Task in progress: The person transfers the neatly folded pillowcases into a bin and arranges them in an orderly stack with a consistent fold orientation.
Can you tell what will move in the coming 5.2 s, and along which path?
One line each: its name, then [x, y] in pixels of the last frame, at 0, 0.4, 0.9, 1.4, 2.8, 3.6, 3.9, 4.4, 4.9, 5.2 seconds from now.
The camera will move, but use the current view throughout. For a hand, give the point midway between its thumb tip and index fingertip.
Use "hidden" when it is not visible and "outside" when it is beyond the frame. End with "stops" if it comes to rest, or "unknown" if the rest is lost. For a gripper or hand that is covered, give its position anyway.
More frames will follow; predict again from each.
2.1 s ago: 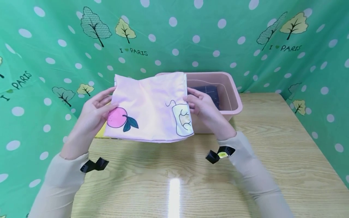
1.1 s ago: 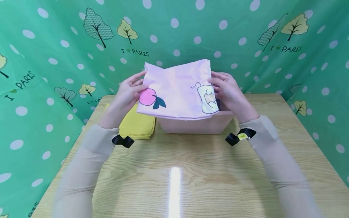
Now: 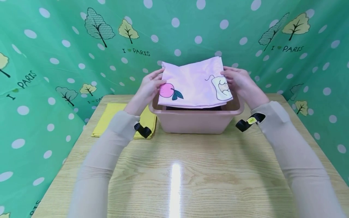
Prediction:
pink printed pillowcase: [194, 84] [196, 85] [196, 87] [193, 98] stops
left hand: [163, 73] [166, 75] [167, 77] [166, 81] [157, 95] [139, 104] [132, 107] [124, 111] [118, 114] [116, 114]
right hand: [219, 69] [221, 69] [221, 72] [222, 77] [191, 97] [177, 115] [173, 122] [166, 127] [159, 131] [156, 131]

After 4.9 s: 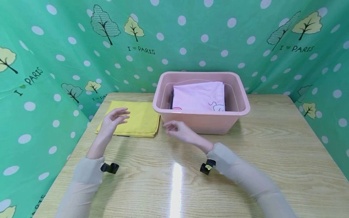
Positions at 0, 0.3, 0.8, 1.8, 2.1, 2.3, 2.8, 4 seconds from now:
left hand: [123, 112] [120, 113] [116, 114] [106, 114] [104, 115] [104, 116] [100, 119] [98, 128]
right hand: [163, 130] [160, 130] [156, 130] [153, 126] [152, 123] [152, 122] [151, 120] [150, 125]

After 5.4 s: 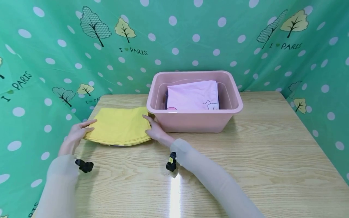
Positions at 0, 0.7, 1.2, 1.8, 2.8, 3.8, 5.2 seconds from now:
yellow folded pillowcase: [118, 125] [110, 123] [105, 120] [104, 112] [125, 100] [161, 89] [190, 87]
left hand: [91, 123] [78, 121] [67, 119] [62, 113] [81, 99] [121, 85] [153, 83]
right hand: [142, 123] [134, 119] [130, 115] [134, 108] [156, 94] [193, 84] [221, 79]

